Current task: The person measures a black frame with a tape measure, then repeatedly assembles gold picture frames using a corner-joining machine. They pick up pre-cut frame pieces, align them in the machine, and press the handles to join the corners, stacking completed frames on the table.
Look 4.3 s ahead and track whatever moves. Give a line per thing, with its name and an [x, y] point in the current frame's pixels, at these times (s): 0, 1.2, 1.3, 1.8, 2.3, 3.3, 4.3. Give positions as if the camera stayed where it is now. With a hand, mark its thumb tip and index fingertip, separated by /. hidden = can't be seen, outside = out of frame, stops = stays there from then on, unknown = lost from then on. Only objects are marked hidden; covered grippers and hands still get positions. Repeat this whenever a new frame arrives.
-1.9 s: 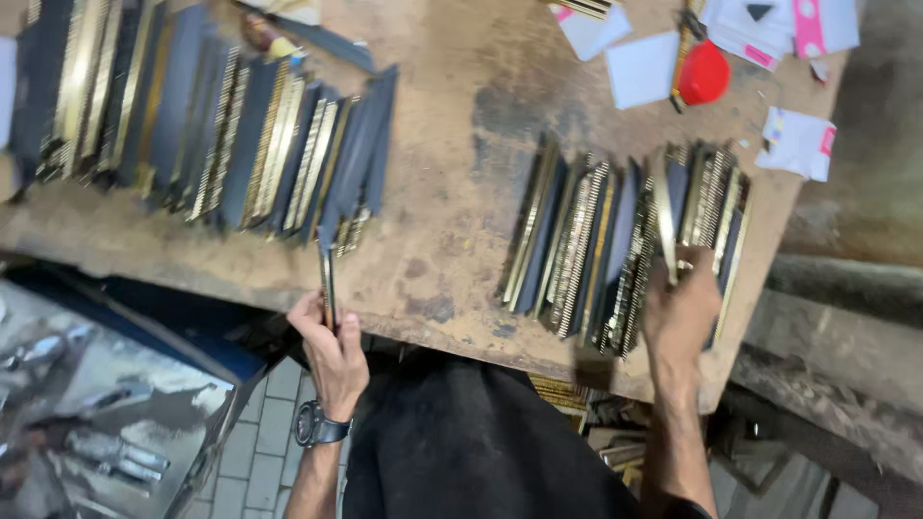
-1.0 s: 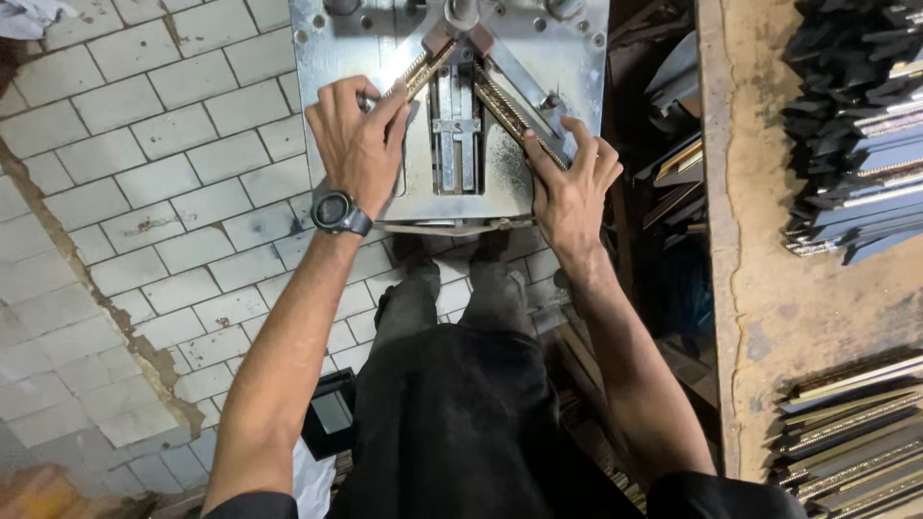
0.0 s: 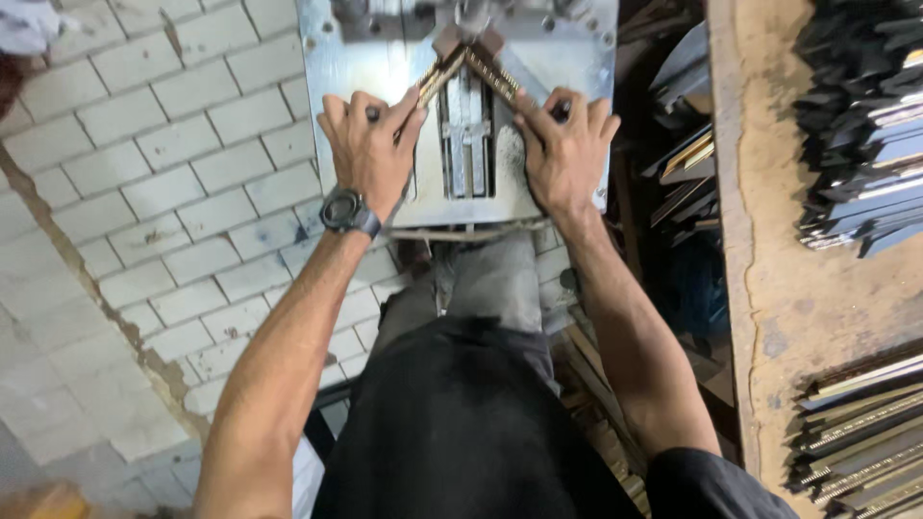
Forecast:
gold frame strip: [428, 87] [436, 179] stops
gold frame strip: [505, 87] [517, 178] [515, 160] stops
gold frame strip: hidden hidden hidden hidden [868, 251] [429, 125] [434, 85]
gold frame strip: hidden hidden hidden hidden outside [522, 131] [515, 83]
left hand: [423, 104]/[417, 80] [421, 201]/[402, 187] [506, 236]/[493, 212] [908, 249]/outside [850, 291]/[829, 250] [424, 141]/[418, 119] [429, 114]/[427, 89]
right hand: [522, 110]/[524, 86] [563, 245]/[576, 214] [664, 286]/[680, 269] [891, 438]/[890, 458] outside [528, 160]/[535, 130] [532, 111]/[528, 82]

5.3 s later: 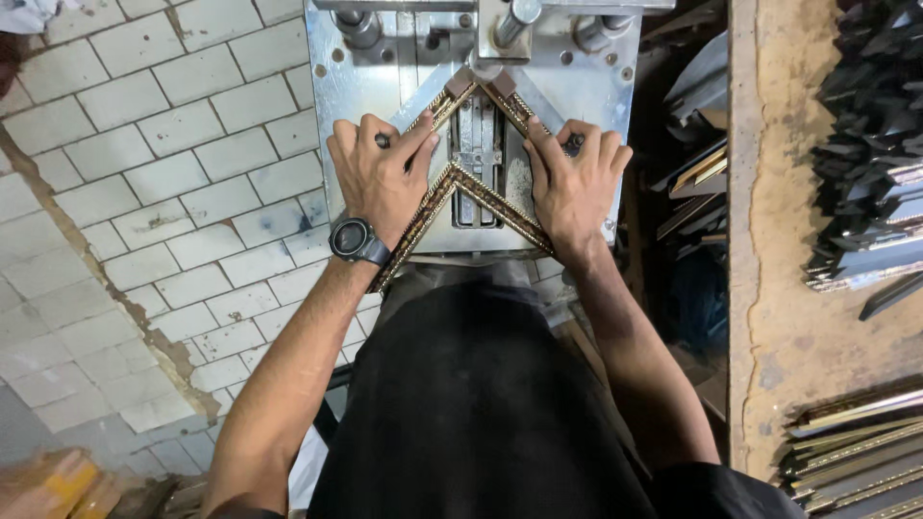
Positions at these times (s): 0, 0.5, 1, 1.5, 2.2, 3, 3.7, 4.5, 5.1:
gold frame strip: [415, 226] [415, 226] [392, 207] [416, 282] [426, 276] [427, 276] [423, 276] [422, 279] [430, 282]
gold frame strip: [503, 209] [503, 209] [496, 248] [425, 136] [438, 132] [438, 126] [436, 123] [438, 127] [444, 131]
gold frame strip: [437, 115] [451, 143] [406, 164] [543, 134] [540, 148] [542, 145] [542, 147] [525, 124] [526, 128]
gold frame strip: [519, 115] [531, 144] [552, 229] [525, 275] [520, 282] [520, 283] [518, 284] [509, 271] [513, 273]
left hand: [434, 140]/[434, 119] [443, 164]/[431, 155] [465, 233]/[483, 225] [407, 179]/[393, 168] [438, 153]/[432, 132] [437, 149]/[431, 127] [433, 149]/[425, 128] [435, 150]/[430, 129] [437, 150]/[435, 126]
right hand: [533, 141]/[537, 121] [542, 180]/[548, 160] [497, 136]/[470, 113] [570, 194]/[581, 170] [552, 196]/[556, 169] [554, 188]/[566, 152] [552, 187]/[572, 162] [536, 161]/[550, 142] [533, 155]/[538, 134]

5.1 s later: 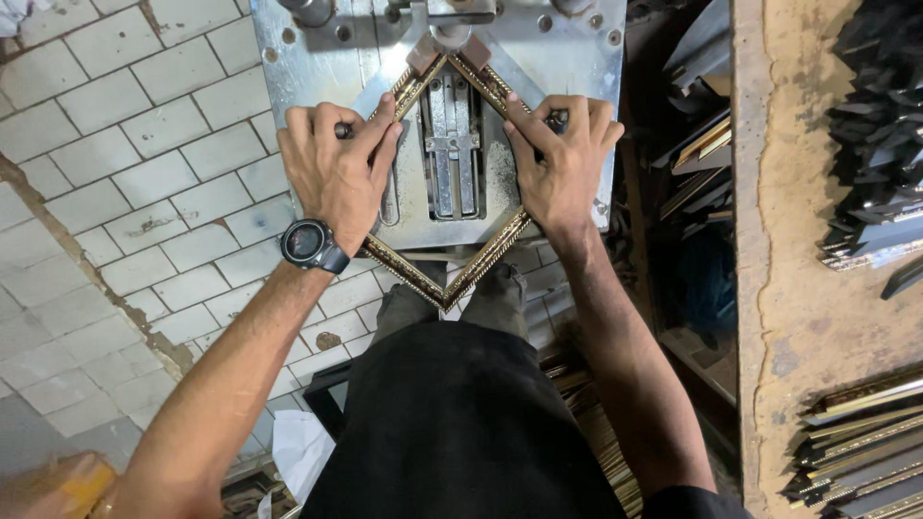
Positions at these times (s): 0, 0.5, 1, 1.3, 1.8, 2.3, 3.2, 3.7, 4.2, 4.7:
gold frame strip: [401, 268] [392, 264] [389, 290] [393, 257] [344, 233] [279, 379] [485, 95] [471, 116] [517, 70] [752, 290]
gold frame strip: [401, 101] [393, 92] [393, 114] [398, 78] [345, 112] [407, 345] [484, 256] [475, 270] [470, 243] [587, 321]
gold frame strip: [493, 92] [486, 79] [481, 105] [490, 73] [507, 102] [460, 172] [393, 273] [387, 290] [359, 229] [571, 199]
gold frame strip: [489, 255] [480, 252] [478, 277] [484, 245] [481, 240] [403, 229] [400, 103] [384, 126] [386, 84] [716, 155]
left hand: [393, 124]/[387, 96] [394, 120]/[383, 94] [388, 132]/[385, 111] [390, 121]/[387, 99] [417, 304]/[424, 285] [305, 199]/[314, 185] [390, 136]/[386, 110] [379, 141]/[380, 115] [332, 171]/[244, 161] [521, 233]/[530, 252]
right hand: [503, 122]/[507, 97] [497, 117]/[505, 96] [498, 122]/[507, 111] [499, 120]/[512, 108] [512, 173]/[523, 105] [514, 158]/[506, 95] [499, 128]/[511, 107] [484, 135]/[494, 115] [504, 134]/[526, 73] [626, 363]/[644, 334]

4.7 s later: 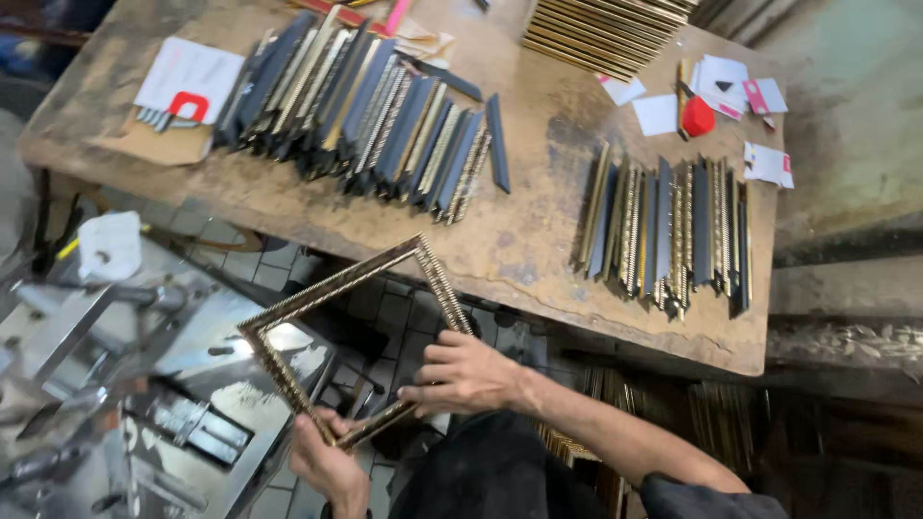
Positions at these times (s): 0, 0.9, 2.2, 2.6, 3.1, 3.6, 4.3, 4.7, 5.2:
gold frame strip: hidden [444, 169] [590, 248] [455, 290] [194, 416] [35, 431] [40, 431] [12, 422] [58, 427]
gold frame strip: hidden hidden [707, 261] [771, 239] [284, 333] [109, 365] [110, 363] [86, 356] [108, 374]
left hand: [296, 424]/[329, 419] [445, 207]/[435, 204] [591, 265]/[581, 265] [472, 314]/[457, 305] [189, 482]/[165, 465] [37, 459]/[12, 457] [48, 456]/[23, 450] [24, 453]/outside [50, 448]/[31, 443]
right hand: [420, 418]/[404, 395] [739, 63]/[744, 66] [700, 258]/[718, 251] [784, 254]/[784, 252] [349, 356]/[320, 335] [131, 380]/[108, 367] [118, 374]/[91, 364] [98, 377]/[73, 365] [94, 378]/[71, 366]

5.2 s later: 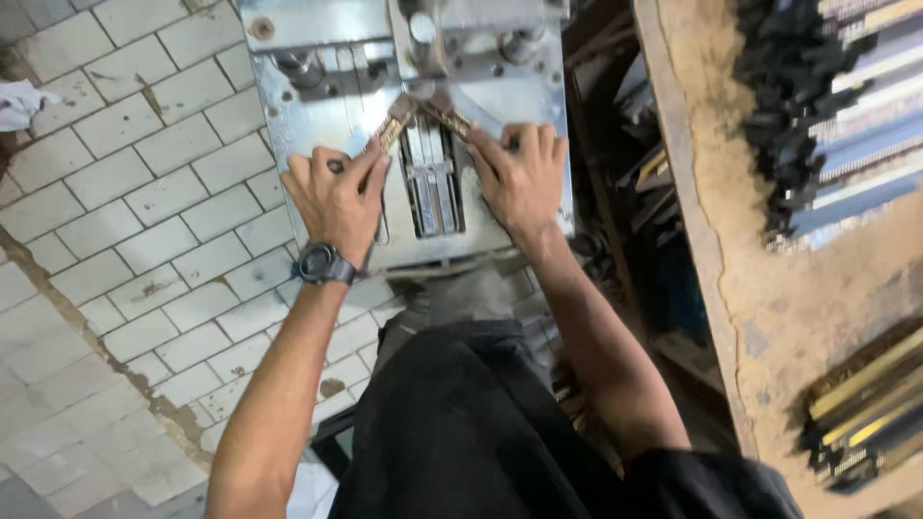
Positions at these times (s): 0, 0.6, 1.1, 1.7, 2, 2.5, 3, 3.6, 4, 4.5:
gold frame strip: [389, 133] [397, 291] stops
gold frame strip: [461, 130] [480, 185] stops
gold frame strip: hidden hidden hidden outside [698, 206] [399, 225] [402, 168] [404, 158] [408, 172] [393, 140]
gold frame strip: hidden hidden outside outside [803, 350] [468, 221] [484, 157] [483, 143] [483, 155] [484, 116]
left hand: [382, 151]/[376, 134] [535, 303]/[517, 279] [891, 207]/[907, 162] [911, 241]/outside [673, 256]/[655, 214] [368, 265]/[357, 244] [399, 191]/[389, 173] [402, 187]/[395, 171] [405, 196]/[398, 179] [424, 184]/[421, 162]
right hand: [472, 137]/[473, 113] [677, 293]/[701, 273] [892, 456]/[911, 463] outside [793, 390]/[817, 368] [506, 261]/[489, 236] [499, 181]/[498, 155] [502, 177]/[500, 155] [503, 184]/[501, 165] [506, 165]/[512, 137]

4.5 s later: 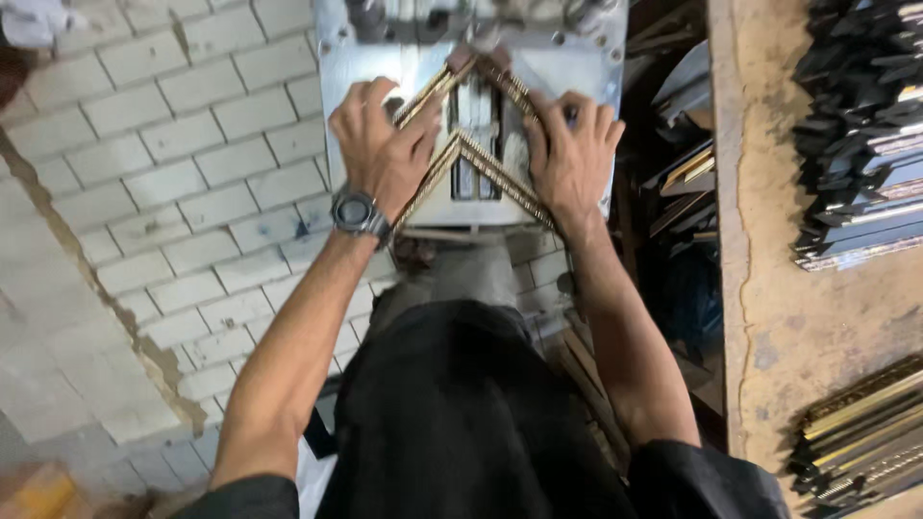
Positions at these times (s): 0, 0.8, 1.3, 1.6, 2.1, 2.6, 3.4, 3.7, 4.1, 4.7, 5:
gold frame strip: [424, 187] [411, 286] [422, 263] [429, 262] [426, 271] [426, 277] [419, 248] [396, 250] [266, 264] [510, 163] [505, 131]
gold frame strip: [508, 183] [409, 155] [433, 119] [440, 119] [436, 127] [432, 140] [417, 88] [403, 142] [378, 333] [503, 279] [495, 246]
gold frame strip: [428, 92] [501, 117] [499, 121] [502, 119] [501, 122] [493, 126] [496, 109] [510, 118] [450, 233] [384, 282] [407, 271]
gold frame strip: [513, 89] [494, 258] [497, 259] [500, 256] [501, 259] [495, 262] [496, 244] [496, 251] [341, 173] [378, 194] [415, 122]
left hand: [450, 141]/[451, 118] [395, 172]/[375, 166] [422, 140]/[417, 123] [422, 143]/[419, 126] [423, 143]/[418, 125] [423, 149]/[420, 134] [420, 138]/[414, 119] [411, 219]/[333, 215] [281, 333]/[288, 320] [476, 141]/[456, 102] [408, 157]/[407, 142]
right hand: [528, 140]/[537, 112] [527, 163]/[529, 138] [524, 151]/[524, 134] [521, 150]/[524, 134] [518, 152]/[522, 134] [507, 146]/[514, 129] [511, 130]/[516, 112] [511, 156]/[528, 112] [529, 167]/[538, 116] [512, 202]/[512, 129] [501, 175]/[511, 139]

